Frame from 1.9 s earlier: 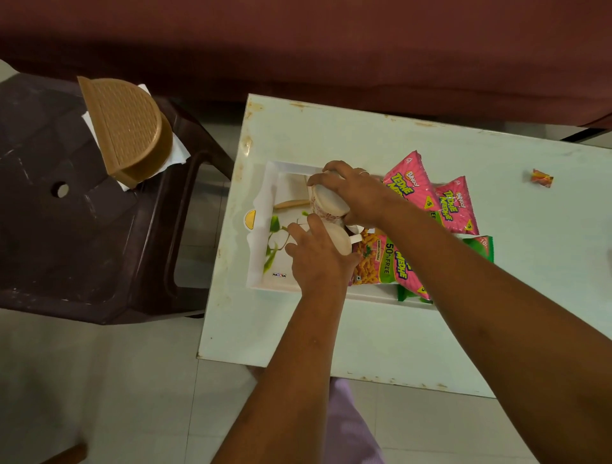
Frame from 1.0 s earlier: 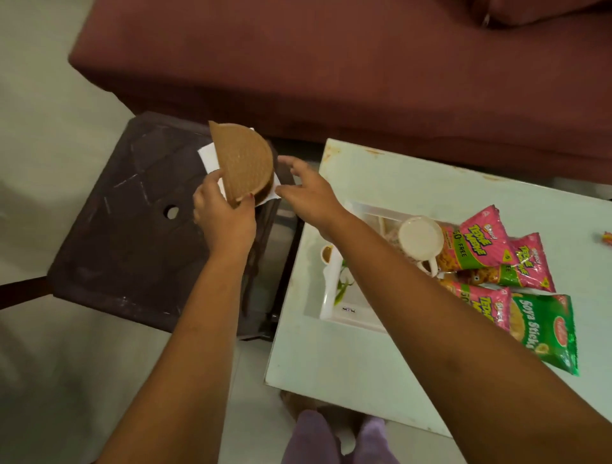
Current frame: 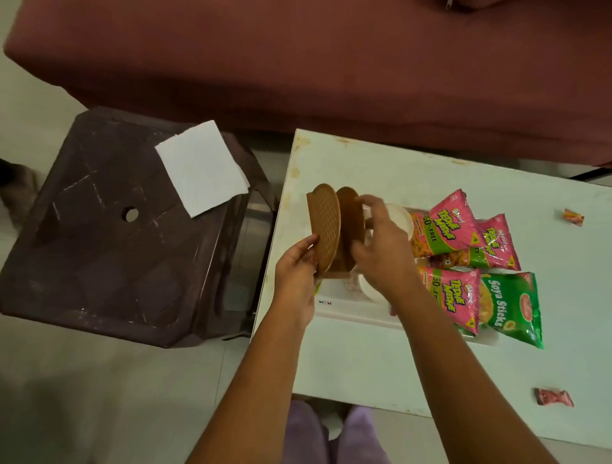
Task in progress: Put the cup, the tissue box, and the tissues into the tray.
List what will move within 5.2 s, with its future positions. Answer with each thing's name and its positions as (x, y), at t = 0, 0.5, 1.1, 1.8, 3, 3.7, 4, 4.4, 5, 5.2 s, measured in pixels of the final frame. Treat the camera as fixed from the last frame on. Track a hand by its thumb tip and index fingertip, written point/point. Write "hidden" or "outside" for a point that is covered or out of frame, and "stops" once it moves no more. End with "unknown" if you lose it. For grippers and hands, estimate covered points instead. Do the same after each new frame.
brown tissue holder: (335, 230) (335, 253) (330, 246) stops
white tissues: (201, 168) (201, 168) (201, 168) (207, 163) (333, 233) (337, 240) (333, 237) (334, 238) (338, 239) (340, 237)
left hand: (315, 256)/(321, 239) (326, 254)/(331, 258) (315, 259)/(318, 245) (197, 207)/(181, 188) (311, 232)/(312, 221) (334, 258)/(328, 250) (327, 257)/(325, 253) (327, 255)/(332, 259) (321, 271)/(318, 254) (322, 271)/(319, 252)
right hand: (354, 242)/(352, 205) (339, 274)/(343, 252) (333, 264)/(334, 248) (224, 186)/(238, 163) (346, 243)/(356, 218) (340, 273)/(342, 239) (337, 267)/(336, 259) (336, 279)/(332, 267) (335, 283)/(336, 271) (338, 280)/(340, 267)

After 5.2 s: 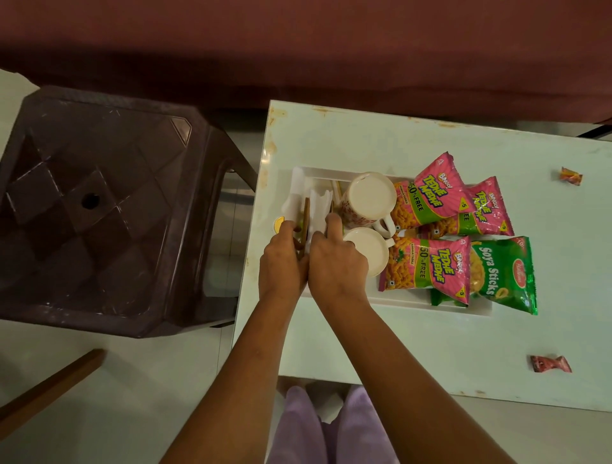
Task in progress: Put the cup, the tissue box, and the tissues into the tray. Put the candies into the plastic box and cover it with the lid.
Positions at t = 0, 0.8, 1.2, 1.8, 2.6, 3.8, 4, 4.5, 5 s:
white tissues: (319, 212) (480, 240) stops
white serving tray: (384, 242) (390, 243) (382, 245) (486, 246) (516, 252) (542, 258) stops
left hand: (302, 249)/(299, 230) (295, 223)/(275, 218) (288, 206)/(283, 212) (409, 197)/(394, 205) (454, 214)/(421, 222) (513, 250)/(462, 240) (585, 299)/(543, 267) outside outside
right hand: (320, 257)/(321, 244) (553, 245)/(543, 248) (516, 218)/(475, 238) outside/(593, 243) outside outside outside outside outside

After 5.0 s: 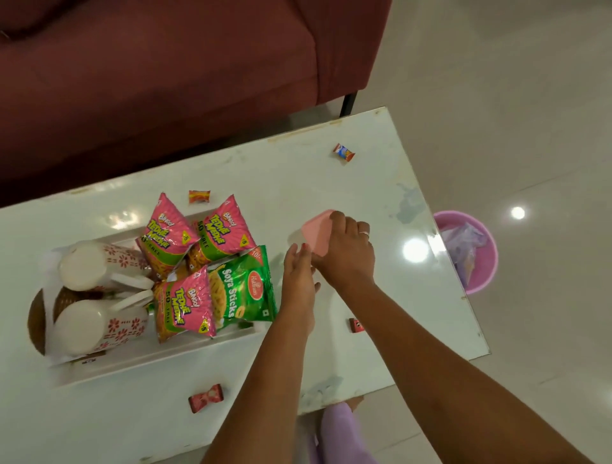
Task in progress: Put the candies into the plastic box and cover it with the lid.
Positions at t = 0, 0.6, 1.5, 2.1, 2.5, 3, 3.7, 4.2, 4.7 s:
pink lid: (321, 232) (324, 241) (342, 237) (381, 241) (383, 247) stops
red wrapped candy: (206, 398) (206, 398) (206, 398) (206, 398) (206, 398) (215, 387) (338, 309) (292, 247) (313, 244)
red wrapped candy: (356, 325) (356, 325) (356, 325) (356, 325) (356, 325) (356, 325) (341, 283) (331, 255) (324, 255)
left hand: (307, 246)/(303, 242) (303, 226)/(320, 235) (303, 228)/(309, 240) (316, 285)/(301, 271) (256, 375)/(260, 350) (218, 394)/(209, 380) (342, 314)/(334, 298) (293, 245)/(288, 243) (313, 237)/(313, 229)
right hand: (309, 254)/(336, 219) (304, 255)/(341, 221) (326, 236)/(338, 221) (367, 254)/(394, 227) (299, 360)/(297, 344) (259, 367)/(253, 352) (361, 324)/(353, 307) (337, 243)/(332, 239) (340, 241)/(332, 227)

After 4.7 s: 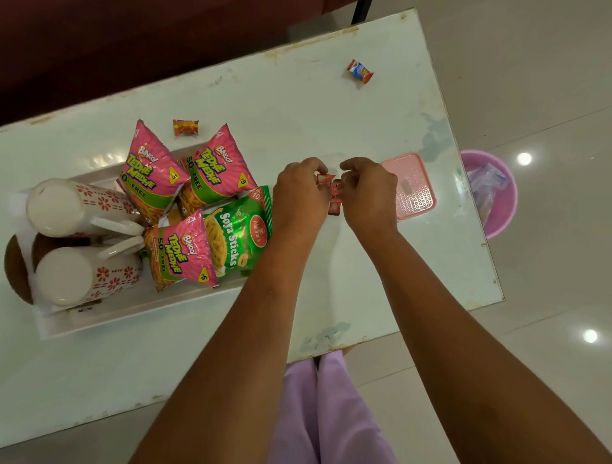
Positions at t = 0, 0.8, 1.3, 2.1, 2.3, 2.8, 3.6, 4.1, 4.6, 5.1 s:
pink lid: (408, 187) (408, 187) (408, 187) (408, 187) (408, 187) (403, 183) (333, 183) (328, 188) stops
clear plastic box: (331, 189) (331, 189) (331, 189) (331, 189) (331, 189) (332, 189) (318, 190) stops
red wrapped candy: (325, 184) (319, 199) (319, 199) (319, 199) (319, 199) (319, 199) hidden hidden hidden hidden
orange wrapped candy: (185, 127) (185, 127) (225, 148) (306, 190) (314, 195) (325, 174) hidden hidden hidden hidden
blue wrapped candy: (360, 71) (344, 79) (344, 115) (344, 188) (337, 196) (341, 198) hidden hidden hidden hidden
left hand: (325, 176)/(325, 166) (263, 108)/(267, 101) (193, 133)/(195, 116) (321, 190)/(309, 185) (321, 195)/(320, 190) (318, 192)/(325, 169) (306, 182)/(321, 182) (308, 195)/(303, 174) (303, 189)/(305, 161) (307, 178)/(298, 165)
right hand: (355, 181)/(347, 164) (347, 100)/(344, 78) (270, 96)/(265, 95) (339, 183)/(336, 178) (354, 192)/(348, 184) (386, 208)/(404, 187) (313, 202)/(356, 171) (357, 186)/(355, 160) (350, 160)/(343, 155) (349, 160)/(347, 155)

